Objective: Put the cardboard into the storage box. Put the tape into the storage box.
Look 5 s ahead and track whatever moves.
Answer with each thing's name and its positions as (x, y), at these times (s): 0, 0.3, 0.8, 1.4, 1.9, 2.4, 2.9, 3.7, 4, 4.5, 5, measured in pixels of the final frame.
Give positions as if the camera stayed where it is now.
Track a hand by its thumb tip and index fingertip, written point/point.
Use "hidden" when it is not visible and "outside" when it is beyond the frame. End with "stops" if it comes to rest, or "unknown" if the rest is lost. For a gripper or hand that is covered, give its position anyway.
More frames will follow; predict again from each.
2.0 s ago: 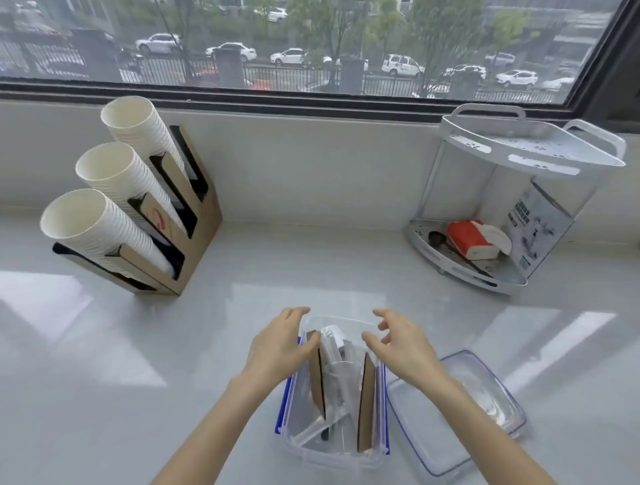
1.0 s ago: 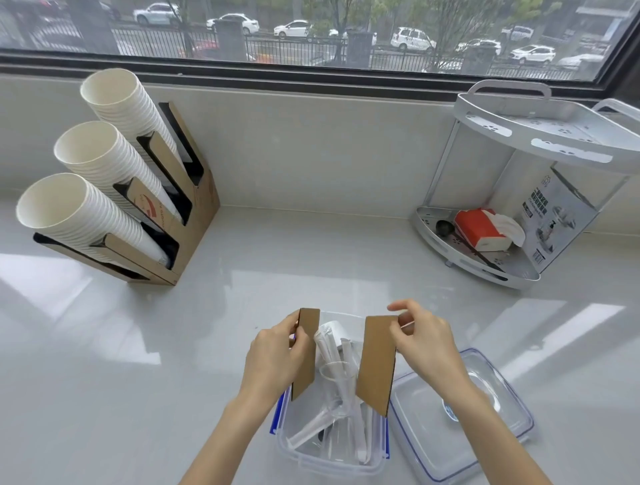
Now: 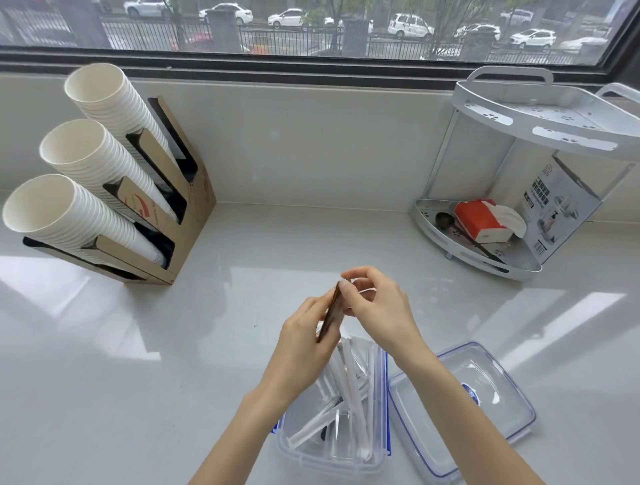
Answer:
brown cardboard sleeve: (328, 315) (282, 317) (259, 340) (295, 364) (292, 386) (290, 413) stops
brown cardboard sleeve: (333, 313) (295, 325) (273, 357) (299, 359) (296, 383) (292, 415) stops
clear plastic cup: hidden hidden hidden (345, 360) (348, 360) (354, 357) (357, 357) (364, 331) (333, 345) (310, 341) (312, 346)
clear plastic cup: hidden hidden hidden hidden hidden hidden hidden (322, 344) (323, 353) (306, 349) (307, 354)
left hand: (340, 313)/(350, 280) (285, 312)/(293, 299) (266, 340)/(266, 309) (294, 356)/(297, 319) (294, 395)/(296, 340) (347, 386)/(347, 364) (359, 418)/(355, 395) (321, 350)/(309, 330) (337, 364)/(326, 332) (315, 363)/(300, 335) (315, 367)/(301, 342)
right hand: (340, 281)/(338, 276) (330, 315)/(322, 306) (317, 373)/(301, 360) (350, 350)/(338, 343) (355, 351)/(346, 344) (366, 342)/(356, 340) (372, 344)/(360, 343) (384, 332)/(374, 333) (348, 346)/(338, 349) (357, 354)/(350, 332) (364, 338)/(352, 338)

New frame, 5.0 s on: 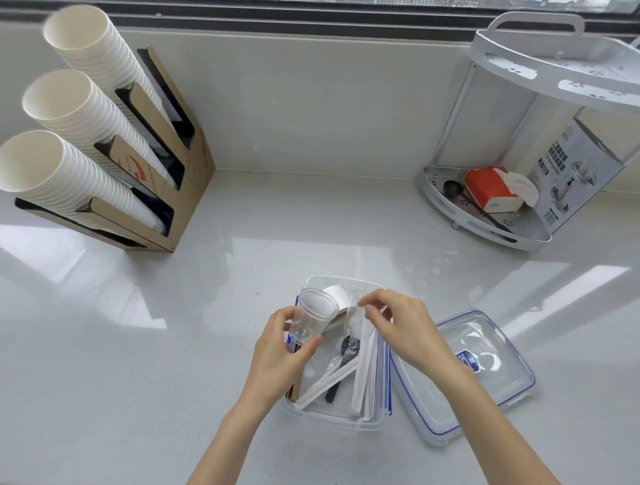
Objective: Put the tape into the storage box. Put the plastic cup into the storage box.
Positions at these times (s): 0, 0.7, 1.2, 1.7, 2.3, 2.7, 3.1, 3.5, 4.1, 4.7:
white tape roll: (337, 302) (337, 302) (337, 302) (327, 305) (329, 310) (327, 311) (333, 314) stops
clear plastic cup: (315, 312) (316, 317) (307, 311) (291, 303) (288, 305) (289, 305) (310, 310) (329, 313) (366, 320) (376, 312)
clear plastic cup: (310, 320) (312, 326) (304, 321) (291, 317) (290, 318) (290, 318) hidden hidden hidden hidden
clear plastic cup: (357, 320) (320, 306) hidden hidden hidden hidden hidden hidden hidden hidden
paper-wrapped straws: (358, 374) (358, 374) (358, 374) (358, 374) (358, 374) (358, 374) (358, 374) (358, 374) (364, 377) (367, 362)
black spork and white spoon: (342, 364) (342, 364) (342, 364) (342, 364) (342, 364) (342, 364) (342, 364) (342, 364) (342, 364) (363, 344)
left hand: (317, 332)/(303, 308) (324, 335)/(311, 310) (316, 323)/(301, 303) (303, 315)/(290, 300) (303, 317)/(288, 300) (302, 314)/(288, 300) (322, 319)/(308, 305) (335, 327)/(320, 299) (334, 372)/(328, 353) (370, 368)/(349, 357)
right hand: (367, 304)/(355, 304) (328, 310)/(314, 308) (339, 291)/(323, 282) (344, 312)/(330, 286) (342, 296)/(349, 294) (345, 294)/(348, 290) (323, 304)/(318, 293) (341, 309)/(339, 309) (370, 311)/(369, 313) (379, 307)/(376, 309)

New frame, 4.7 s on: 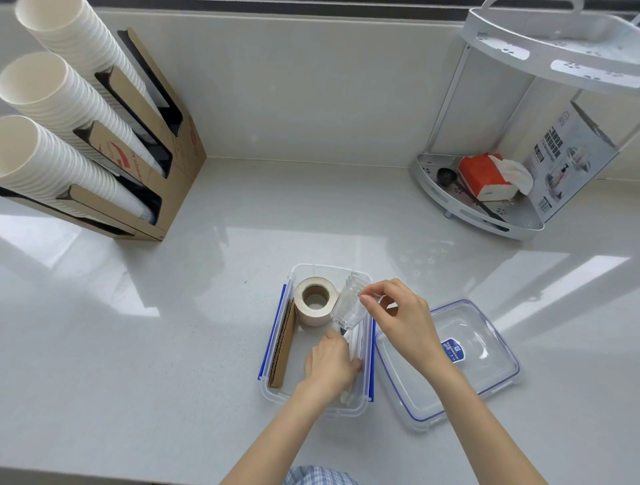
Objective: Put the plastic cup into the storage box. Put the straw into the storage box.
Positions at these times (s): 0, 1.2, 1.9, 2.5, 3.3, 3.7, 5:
clear plastic cup: (351, 300) (385, 269) (311, 365) (308, 377) stops
paper-wrapped straws: (351, 350) (342, 318) (273, 308) (278, 308) (344, 283) (352, 312) (347, 339)
black spork and white spoon: (341, 332) (334, 312) (259, 301) (272, 300) (324, 289) (318, 295) (280, 299)
left hand: (355, 356)/(335, 345) (349, 322)/(346, 324) (283, 297)/(289, 308) (289, 298)/(298, 306) (349, 301)/(344, 287) (327, 299)/(343, 295) (293, 291)/(305, 288)
right hand: (362, 296)/(359, 298) (400, 264)/(399, 266) (310, 338)/(307, 339) (307, 352)/(306, 345) (330, 279)/(336, 281) (356, 277)/(347, 282) (340, 327)/(348, 322)

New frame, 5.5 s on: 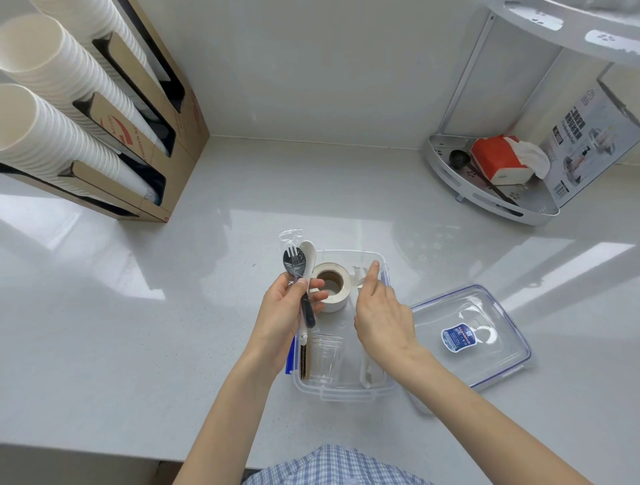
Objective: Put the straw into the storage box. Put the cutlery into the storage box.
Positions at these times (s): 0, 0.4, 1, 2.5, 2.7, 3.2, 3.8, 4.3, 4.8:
paper-wrapped straws: (365, 325) (365, 336) (372, 328) (390, 326) stops
black spork and white spoon: (300, 282) (300, 283) (306, 285) (361, 328) (362, 330) (358, 335) (375, 337) stops
clear lid with blue trim: (459, 343) (459, 343) (459, 343) (459, 343) (459, 343) (459, 343) (459, 343) (461, 345) (472, 328)
left hand: (306, 276)/(319, 272) (305, 276)/(318, 273) (311, 280)/(325, 275) (306, 301)/(298, 287) (306, 308)/(299, 289) (306, 306)/(299, 289) (379, 283)/(384, 267) (445, 318)/(424, 286) (444, 315)/(426, 293)
right hand: (369, 309)/(379, 256) (360, 314)/(358, 301) (367, 364)/(375, 358) (353, 303)/(368, 321) (357, 310)/(365, 310) (358, 317)/(372, 293) (453, 307)/(451, 293) (494, 355)/(529, 337) (493, 331)/(522, 310)

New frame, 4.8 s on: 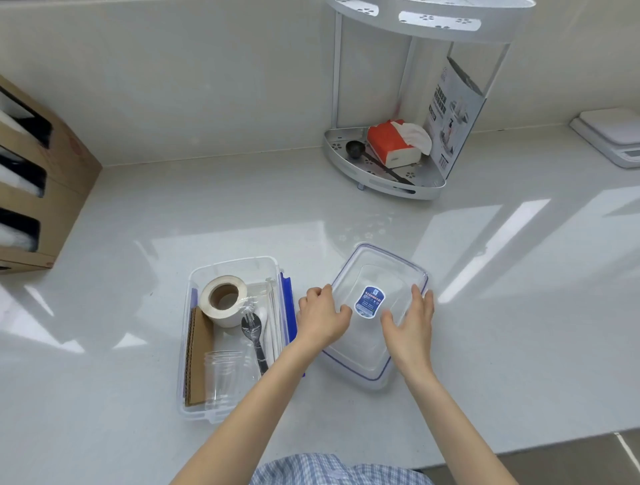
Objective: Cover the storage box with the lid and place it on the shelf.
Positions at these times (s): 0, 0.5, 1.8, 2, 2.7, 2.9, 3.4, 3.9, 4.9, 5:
clear lid with blue trim: (370, 310) (349, 275) (232, 328) (234, 327) (234, 328) (233, 329) (234, 329) (235, 328) (239, 255) (246, 226)
clear storage box with blue latches: (238, 338) (238, 338) (238, 338) (238, 338) (239, 341) (239, 342) (238, 342) (238, 342) (245, 273) (253, 245)
left hand: (341, 304)/(328, 285) (293, 276)/(292, 253) (186, 347)/(179, 323) (188, 347)/(181, 325) (186, 346)/(174, 327) (186, 346)/(167, 330) (189, 349)/(194, 343) (188, 347)/(192, 342) (196, 273)/(199, 264) (199, 249)/(203, 241)
right hand: (388, 309)/(414, 283) (373, 273)/(395, 236) (268, 312)/(276, 278) (268, 313)/(288, 284) (265, 315)/(285, 303) (270, 313)/(277, 310) (273, 311)/(276, 307) (272, 311)/(280, 302) (293, 259)/(292, 249) (303, 232)/(300, 223)

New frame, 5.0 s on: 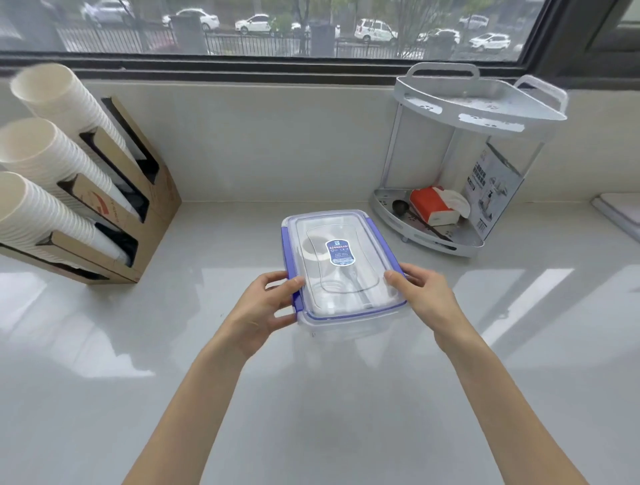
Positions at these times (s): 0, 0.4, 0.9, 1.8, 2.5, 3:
clear lid with blue trim: (341, 262) (400, 176) (483, 59) (502, 31) (490, 60) (507, 41)
clear storage box with blue latches: (342, 278) (400, 196) (478, 87) (496, 53) (486, 77) (502, 61)
left hand: (303, 276)/(297, 271) (353, 205)/(353, 201) (438, 96)/(444, 97) (473, 63)/(473, 66) (465, 84)/(465, 91) (454, 8)/(451, 6)
right hand: (385, 272)/(379, 264) (450, 180)/(441, 174) (536, 56)/(519, 57) (537, 26)/(532, 30) (523, 58)/(516, 64) (528, 7)/outside

